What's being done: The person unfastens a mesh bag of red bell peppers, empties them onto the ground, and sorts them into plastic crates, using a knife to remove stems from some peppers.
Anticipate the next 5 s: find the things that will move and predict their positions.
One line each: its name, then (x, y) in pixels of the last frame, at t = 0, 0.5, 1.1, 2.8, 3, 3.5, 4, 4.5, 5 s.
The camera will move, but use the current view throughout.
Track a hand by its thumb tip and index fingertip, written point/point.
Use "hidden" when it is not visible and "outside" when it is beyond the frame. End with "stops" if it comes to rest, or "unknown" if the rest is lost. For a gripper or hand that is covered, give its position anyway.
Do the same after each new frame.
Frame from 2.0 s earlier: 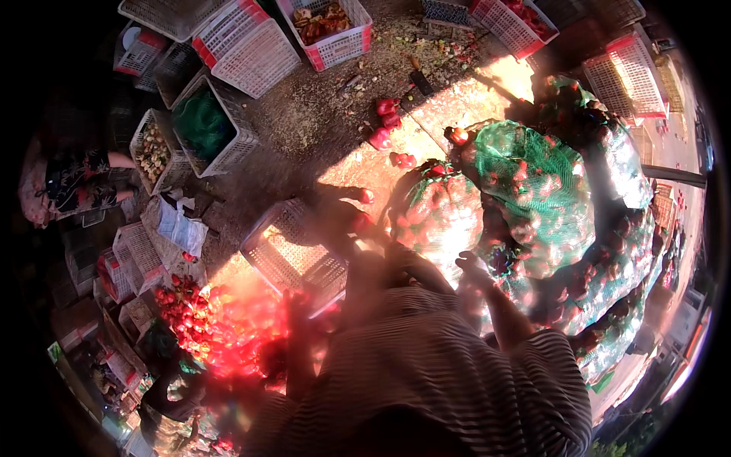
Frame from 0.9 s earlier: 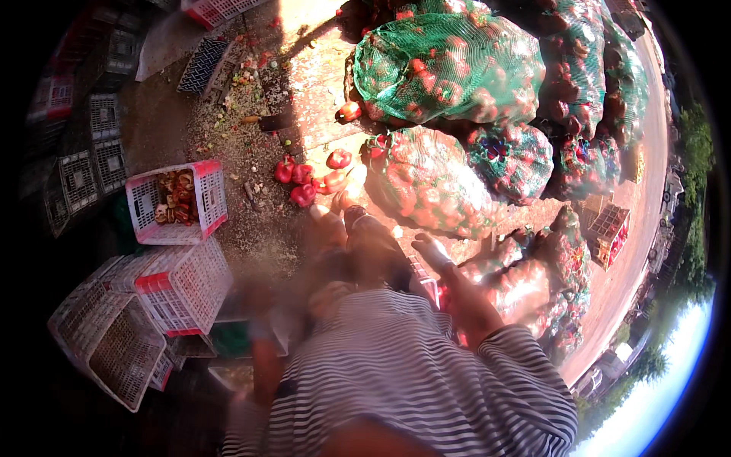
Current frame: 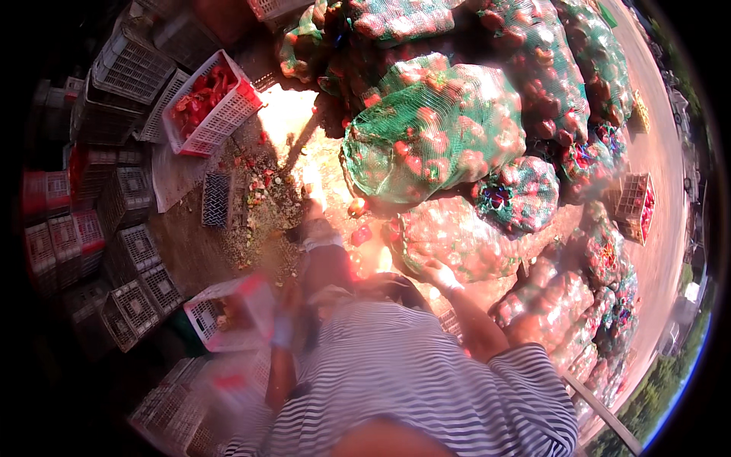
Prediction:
green mesh pepper bag with white tie: (434, 131) (434, 131) (434, 131) (440, 131) (443, 132) (432, 133) (397, 143) (409, 143) (393, 146)
left hand: (303, 297)/(296, 280) (227, 173)/(228, 171) (318, 71)/(328, 57) (419, 15)/(429, 3) (421, 15)/(430, 4) (493, 115)/(509, 129) (426, 91)/(434, 97) (408, 98)/(411, 96) (399, 108)/(403, 108)
right hand: (423, 267)/(423, 267) (396, 182)/(398, 187) (416, 155)/(419, 164) (505, 130)/(505, 148) (496, 138)/(499, 155) (415, 122)/(425, 133) (374, 154)/(387, 172) (411, 170)/(420, 172) (404, 172)/(416, 177)

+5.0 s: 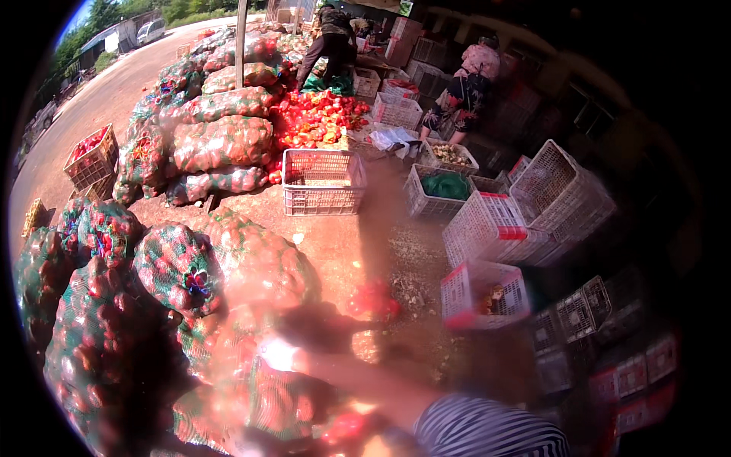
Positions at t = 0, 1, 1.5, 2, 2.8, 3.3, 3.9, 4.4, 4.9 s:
green mesh pepper bag with white tie: (268, 388) (312, 398) (358, 415) (362, 436) (475, 456) (499, 451) (406, 456) outside (387, 453)
left hand: (251, 418)/(247, 416) (267, 403)/(263, 400) outside/(360, 454) outside outside outside (455, 441)/(445, 431) (475, 444)/(461, 441) outside
right hand: (278, 361)/(268, 349) (356, 413)/(350, 410) (391, 441)/(389, 446) (409, 455)/(404, 454) (543, 440)/(533, 443) (551, 388)/(545, 405) (453, 446)/(442, 446) (453, 421)/(432, 411) (417, 451)/(408, 451)

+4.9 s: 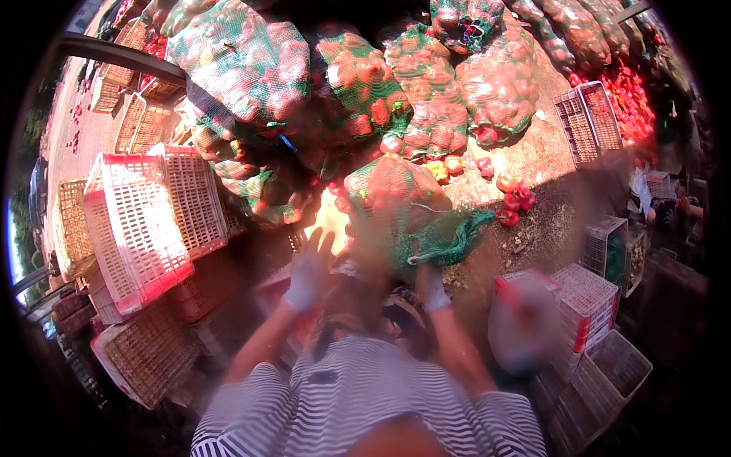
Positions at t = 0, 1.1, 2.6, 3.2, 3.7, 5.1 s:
green mesh pepper bag with white tie: (405, 217) (595, 376) (329, 274) (245, 298) (429, 310) hidden
left hand: (339, 274)/(329, 236) (559, 350)/(555, 330) (343, 299)/(326, 278) (236, 298)/(257, 277) (368, 293)/(381, 265) (341, 309)/(336, 279)
right hand: (413, 248)/(408, 241) (627, 372)/(649, 344) (335, 283)/(325, 274) (277, 319)/(273, 281) (453, 344)/(453, 337) (464, 283)/(472, 273)

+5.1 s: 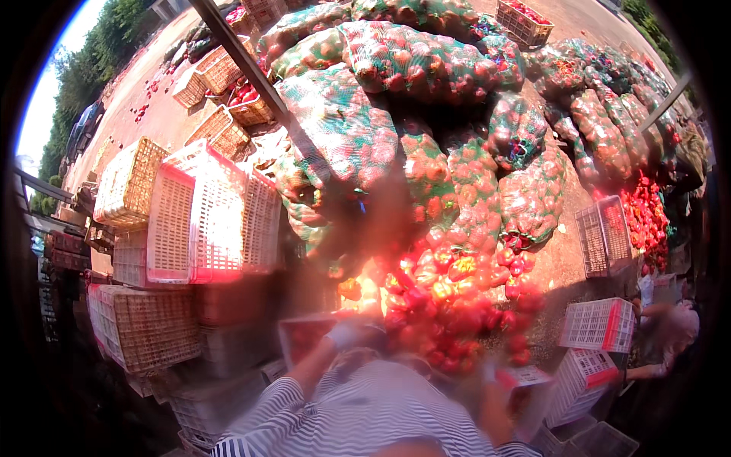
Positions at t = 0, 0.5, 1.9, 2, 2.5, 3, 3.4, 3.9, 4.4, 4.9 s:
left hand: (383, 338)/(381, 318) (336, 293)/(333, 280) (373, 285)/(374, 280) (377, 283)/(375, 278) (355, 285)/(352, 283) (333, 261)/(341, 266) (330, 268)/(331, 276) (337, 238)/(339, 237) (340, 216)/(342, 215) (357, 208)/(348, 206)
right hand: (472, 354)/(479, 348) (419, 338)/(417, 332) (441, 346)/(440, 346) (447, 352)/(446, 353) (436, 329)/(434, 331) (370, 329)/(372, 326) (390, 320)/(394, 319) (377, 300)/(384, 295) (357, 215)/(360, 214) (353, 230)/(352, 233)

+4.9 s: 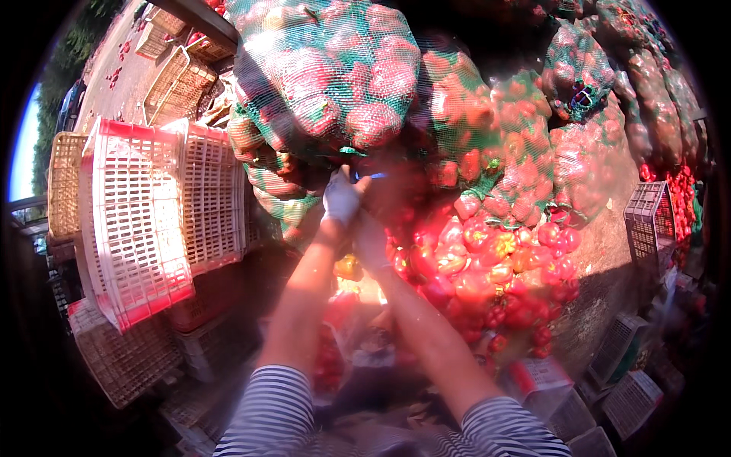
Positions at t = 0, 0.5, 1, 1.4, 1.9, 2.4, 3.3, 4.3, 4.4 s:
blue drawstring: (368, 176) (357, 173) (354, 172) (353, 176) (364, 177) (360, 181) (355, 178) (359, 188) (359, 189)
left hand: (359, 172)/(344, 166) (360, 177)/(350, 175) (360, 183)/(358, 160) (332, 199)/(330, 187) (367, 189)/(371, 187) (365, 201)/(372, 206) (356, 204)/(363, 209) (345, 228)/(342, 234) (345, 227)/(347, 235)
right hand: (351, 213)/(350, 213) (384, 169)/(391, 172) (372, 172)/(378, 177) (381, 192)/(379, 205) (374, 202)/(365, 212) (368, 262)/(364, 269) (373, 187)/(370, 201) (391, 230)/(388, 253) (389, 232)/(386, 254)

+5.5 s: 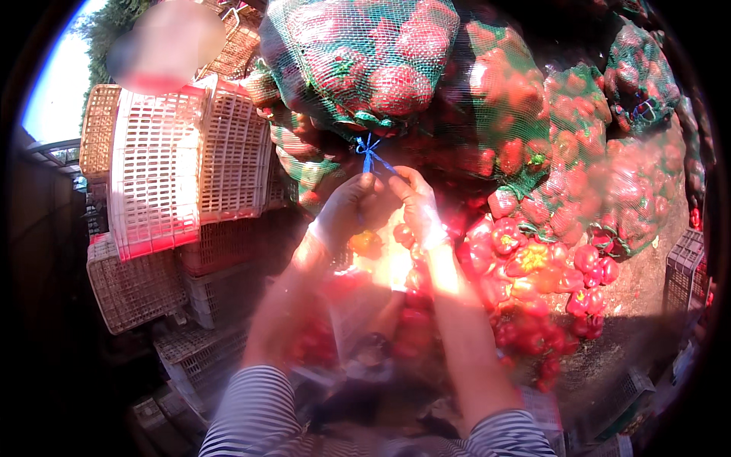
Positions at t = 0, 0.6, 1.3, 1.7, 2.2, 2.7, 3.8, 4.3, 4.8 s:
green mesh pepper bag with blue tie: (360, 65) (360, 65) (351, 55) (351, 71) (352, 76) (366, 72) (373, 52) stops
blue drawstring: (368, 152) (365, 163) (373, 184) (375, 150) (413, 166) (466, 204) (449, 218) (433, 222) (404, 208)
left hand: (365, 174)/(375, 189) (342, 191)/(350, 204) (339, 143)/(359, 147) (352, 149)/(356, 153) (336, 153)/(336, 162) (334, 163)/(341, 161) (445, 297)/(450, 288) (430, 377)/(426, 376) (404, 398)/(395, 396)
right hand: (393, 184)/(398, 177) (384, 193)/(373, 212) (416, 260)/(412, 276) (420, 182)/(433, 175) (490, 189)/(480, 213) (542, 296)/(533, 313) (475, 300)/(465, 302) (427, 360)/(418, 357) (436, 331)/(430, 322)

